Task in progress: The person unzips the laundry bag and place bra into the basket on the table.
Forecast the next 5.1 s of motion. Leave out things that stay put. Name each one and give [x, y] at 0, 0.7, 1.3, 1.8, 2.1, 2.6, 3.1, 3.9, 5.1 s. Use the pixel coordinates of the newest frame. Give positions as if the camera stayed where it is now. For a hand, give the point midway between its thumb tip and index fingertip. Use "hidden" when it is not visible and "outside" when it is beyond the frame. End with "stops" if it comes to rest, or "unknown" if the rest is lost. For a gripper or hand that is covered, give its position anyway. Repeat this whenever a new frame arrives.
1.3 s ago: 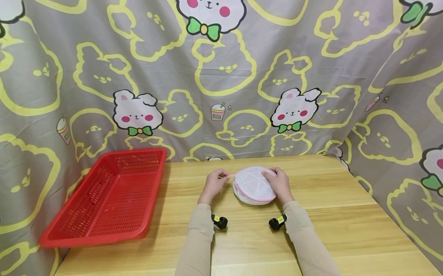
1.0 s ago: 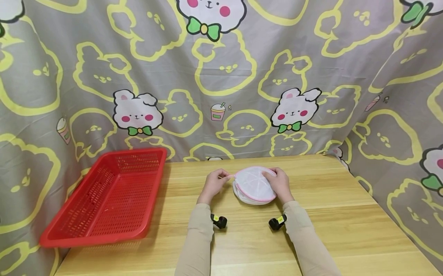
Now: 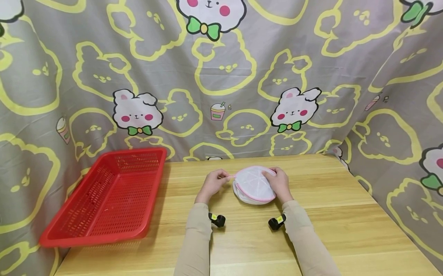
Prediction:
round white mesh laundry bag with pink trim: [255, 185] [255, 185] [254, 184] [250, 184] [246, 183] stops
left hand: [230, 179] [229, 179] [229, 179] [224, 177] [220, 176] [217, 176] [215, 174] [221, 163] [249, 190]
right hand: [268, 171] [268, 171] [267, 171] [263, 171] [261, 170] [267, 168] [278, 167] [278, 171] [264, 183]

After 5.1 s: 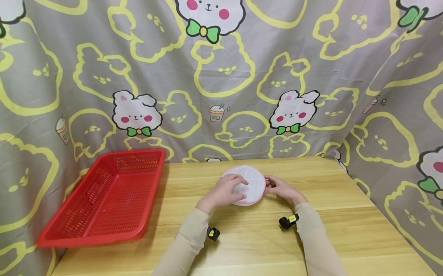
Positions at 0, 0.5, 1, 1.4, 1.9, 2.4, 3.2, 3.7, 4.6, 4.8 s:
left hand: [247, 192] [251, 199] [253, 203] [248, 206] [248, 205] [247, 203] [242, 198] [239, 196] [235, 195] [234, 195]

